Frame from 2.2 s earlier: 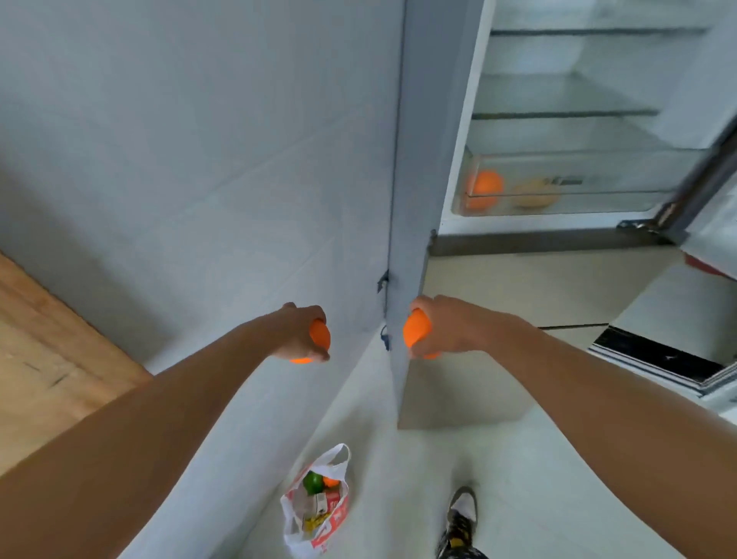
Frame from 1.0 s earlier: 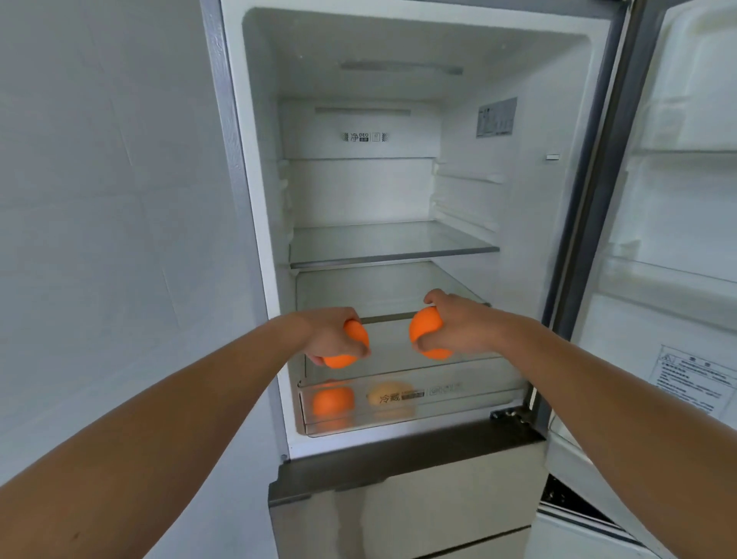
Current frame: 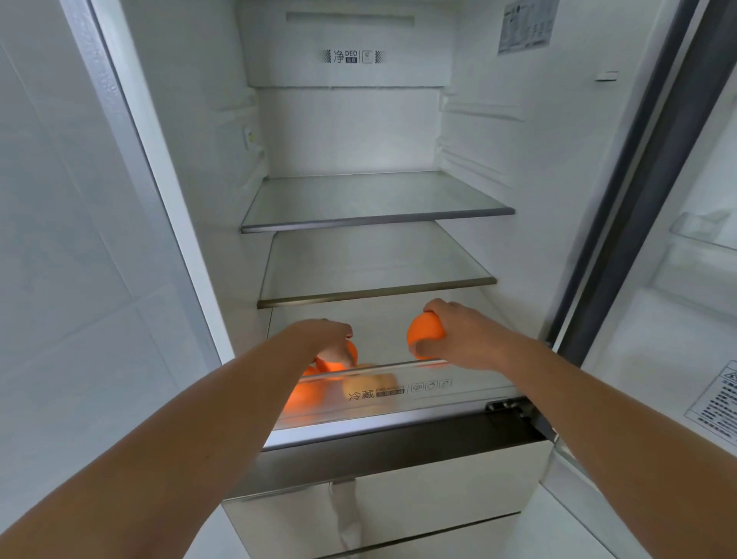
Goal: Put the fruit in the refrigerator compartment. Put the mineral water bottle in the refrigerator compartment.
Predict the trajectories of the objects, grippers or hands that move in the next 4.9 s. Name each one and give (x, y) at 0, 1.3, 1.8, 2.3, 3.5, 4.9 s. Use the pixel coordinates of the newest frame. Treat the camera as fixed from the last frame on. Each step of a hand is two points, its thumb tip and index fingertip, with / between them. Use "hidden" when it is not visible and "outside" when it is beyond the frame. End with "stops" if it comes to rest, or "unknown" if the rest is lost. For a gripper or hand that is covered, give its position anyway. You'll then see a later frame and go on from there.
orange: (341, 357) (351, 329) stops
orange: (427, 334) (392, 350) stops
left hand: (354, 366)/(352, 333) (327, 336)/(321, 302) (216, 394)/(227, 355) outside outside outside
right hand: (411, 347)/(422, 312) (389, 338)/(392, 309) (297, 376)/(304, 363) outside/(59, 529) outside outside

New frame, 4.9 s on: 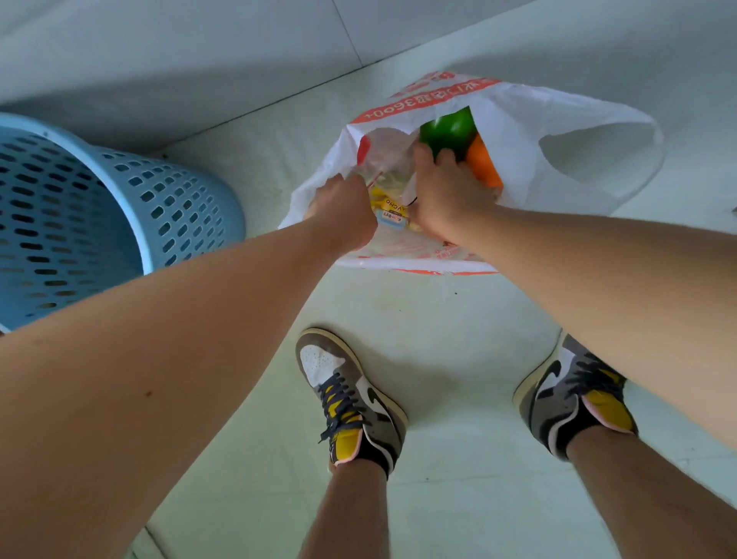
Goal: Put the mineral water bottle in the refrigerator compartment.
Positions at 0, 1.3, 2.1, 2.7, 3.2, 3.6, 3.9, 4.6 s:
water bottle with red and white label: (412, 184) (510, 131) (656, 82) hidden hidden hidden hidden hidden
clear ribbed water bottle with red cap: hidden (389, 137) (396, 168) hidden hidden hidden hidden hidden
left hand: (351, 209)/(355, 191) (384, 190)/(354, 132) (471, 153)/(404, 183) unknown
right hand: (412, 208)/(419, 149) (478, 149)/(543, 80) (612, 85)/(717, 8) unknown

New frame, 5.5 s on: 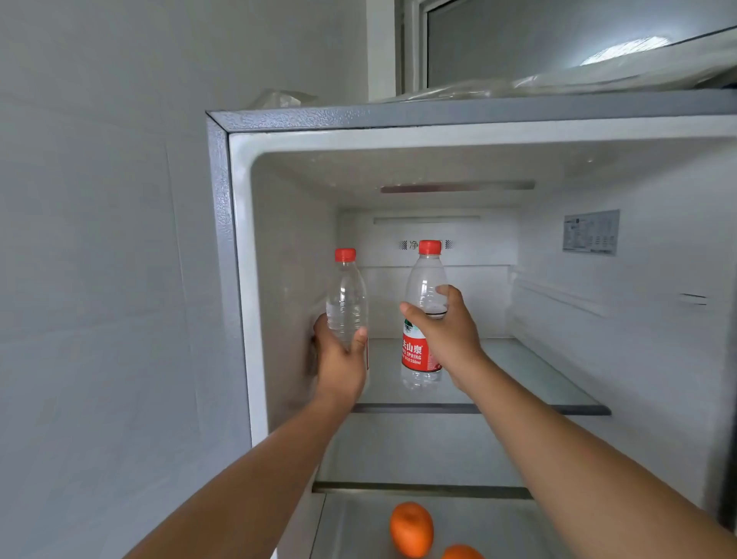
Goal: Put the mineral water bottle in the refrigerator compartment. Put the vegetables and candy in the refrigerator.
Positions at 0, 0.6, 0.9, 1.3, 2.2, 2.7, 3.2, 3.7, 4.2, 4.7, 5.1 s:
water bottle with red and white label: (424, 319) (400, 318) stops
left hand: (367, 326)/(337, 314) (367, 324)/(336, 307) (367, 333)/(339, 313) (372, 369)/(353, 339) outside outside outside outside outside outside outside
right hand: (403, 302)/(432, 287) (383, 306)/(407, 291) (381, 327)/(404, 314) (395, 369)/(411, 350) outside outside outside outside outside outside outside

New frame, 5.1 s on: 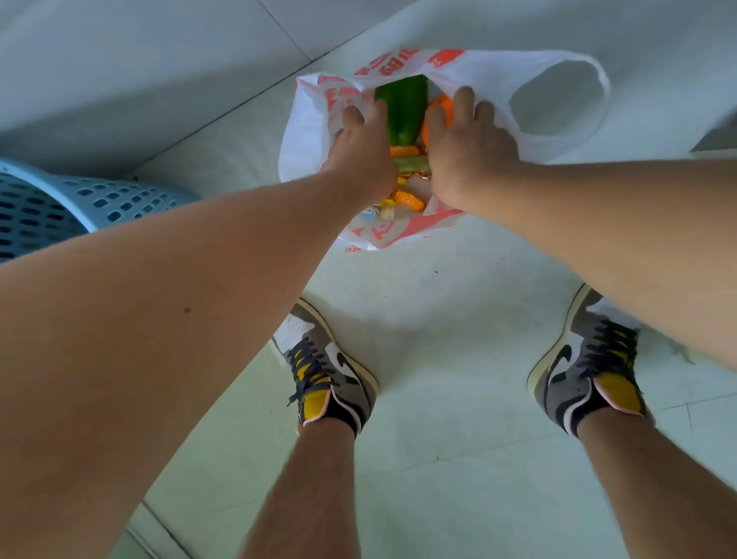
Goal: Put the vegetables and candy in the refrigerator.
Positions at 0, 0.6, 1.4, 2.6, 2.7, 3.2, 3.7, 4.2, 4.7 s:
orange: (438, 120) (439, 123) (556, 92) hidden hidden hidden hidden hidden hidden
green pepper: (403, 110) (408, 104) (422, 104) hidden hidden hidden hidden hidden hidden
left hand: (375, 172)/(382, 107) (382, 158)/(377, 80) (429, 140)/(414, 76) unknown
right hand: (434, 174)/(441, 110) (445, 159)/(469, 88) (524, 137)/(570, 39) unknown

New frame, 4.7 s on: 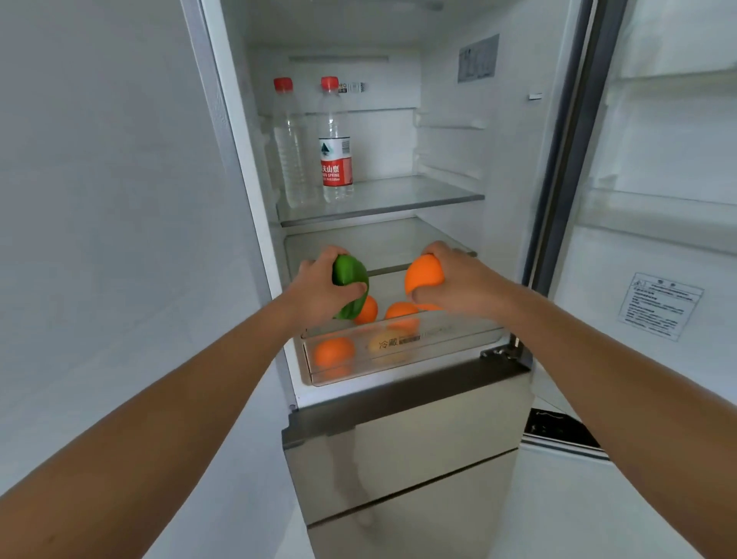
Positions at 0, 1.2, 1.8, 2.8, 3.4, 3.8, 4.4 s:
orange: (425, 279) (424, 334) (413, 317) (413, 317) hidden hidden hidden
green pepper: (350, 285) (355, 320) (333, 324) (333, 324) hidden hidden hidden
left hand: (364, 286)/(351, 256) (370, 306)/(356, 288) (342, 304)/(326, 283) (92, 529)/(91, 493) outside outside outside
right hand: (409, 298)/(419, 256) (420, 321)/(431, 314) (381, 299)/(379, 292) (113, 513)/(134, 489) outside outside outside

